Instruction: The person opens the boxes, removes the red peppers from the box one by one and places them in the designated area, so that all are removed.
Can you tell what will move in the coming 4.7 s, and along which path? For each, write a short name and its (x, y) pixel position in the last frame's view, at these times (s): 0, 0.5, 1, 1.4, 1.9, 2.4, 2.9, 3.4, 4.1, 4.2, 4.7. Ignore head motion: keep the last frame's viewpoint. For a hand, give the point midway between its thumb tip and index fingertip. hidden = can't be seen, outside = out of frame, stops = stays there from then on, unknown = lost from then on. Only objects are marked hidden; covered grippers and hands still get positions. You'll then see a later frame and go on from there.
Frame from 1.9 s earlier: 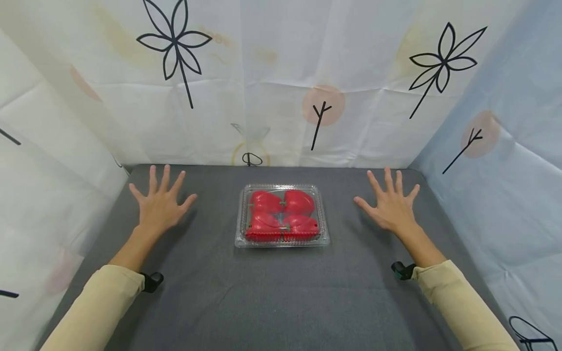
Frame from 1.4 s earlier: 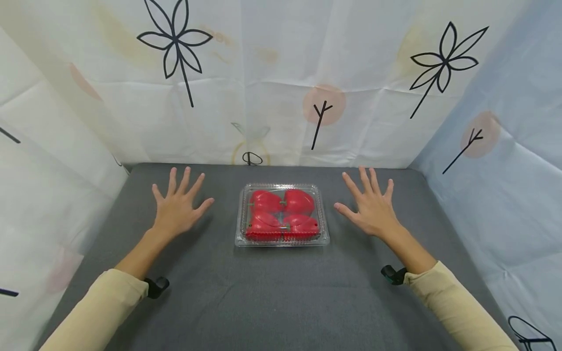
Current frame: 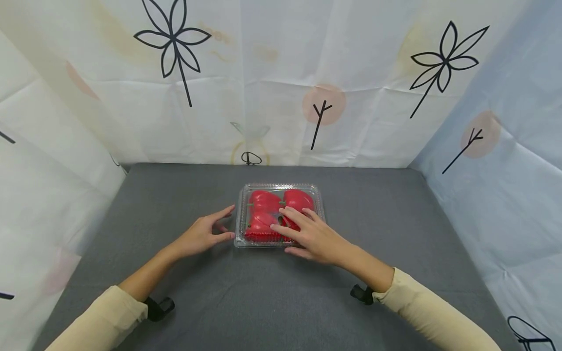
left hand: (231, 222) (232, 228) (233, 229) (235, 232) (236, 233) (237, 236) (236, 237) (237, 237) (235, 238) (234, 238) (231, 233)
right hand: (278, 242) (266, 250) (260, 251) (256, 251) (253, 249) (250, 248) (250, 248) (250, 248) (247, 248) stops

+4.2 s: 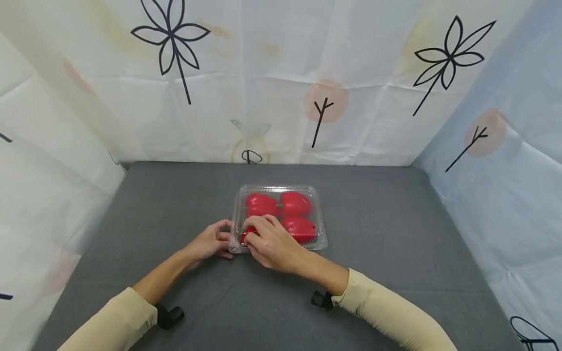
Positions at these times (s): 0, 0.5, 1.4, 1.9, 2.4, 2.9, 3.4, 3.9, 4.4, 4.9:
right hand: (246, 248) (245, 251) (251, 250) (283, 237) (302, 224) (307, 227) (312, 228) (315, 228) (317, 230) (320, 224)

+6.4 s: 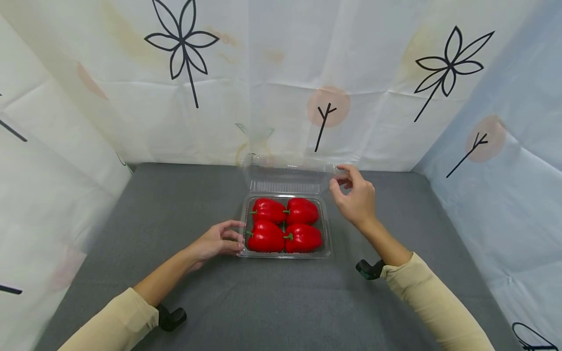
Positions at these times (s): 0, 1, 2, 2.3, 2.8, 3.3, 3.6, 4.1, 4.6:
red bell pepper: (304, 239) (304, 239) (304, 239) (304, 239) (304, 239) (304, 239) (304, 239) (304, 239) (310, 250)
right hand: (334, 174) (327, 165) (325, 182) (324, 185) (325, 193) (322, 212) (316, 228) (309, 246) (307, 251)

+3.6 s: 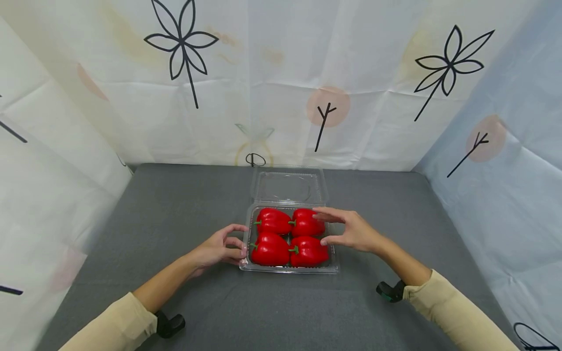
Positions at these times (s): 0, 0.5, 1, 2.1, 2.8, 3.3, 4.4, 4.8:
red bell pepper: (309, 252) (309, 252) (309, 250) (311, 249) (313, 247) (318, 241) (362, 188) (376, 189)
right hand: (316, 228) (309, 246) (307, 251) (309, 249) (311, 245) (317, 238) (364, 184) (380, 183)

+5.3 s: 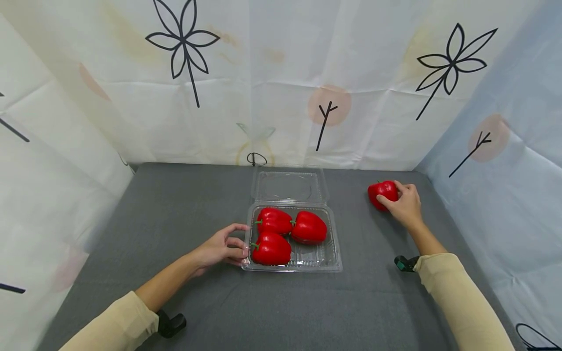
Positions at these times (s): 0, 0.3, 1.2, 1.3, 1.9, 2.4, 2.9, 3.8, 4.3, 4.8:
red bell pepper: (309, 227) (309, 227) (309, 227) (309, 227) (309, 227) (309, 227) (309, 227) (306, 228) (311, 227) (326, 213)
right hand: (389, 189) (391, 189) (376, 183) (368, 182) (327, 200) (310, 226) (305, 231) (306, 229) (310, 227) (325, 213)

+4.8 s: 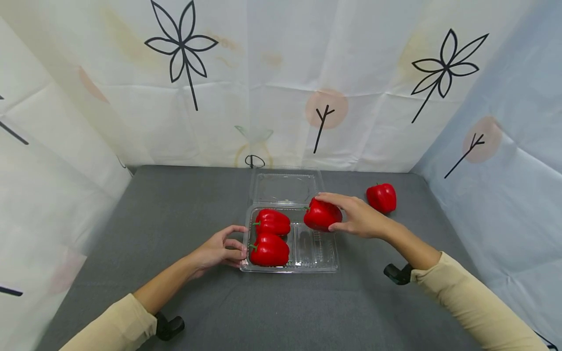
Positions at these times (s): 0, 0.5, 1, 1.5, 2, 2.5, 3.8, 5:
red bell pepper: (323, 214) (346, 199) (355, 198) stops
right hand: (322, 215) (347, 198) (357, 197) (356, 197) (356, 197) (340, 193) (266, 255) (266, 248)

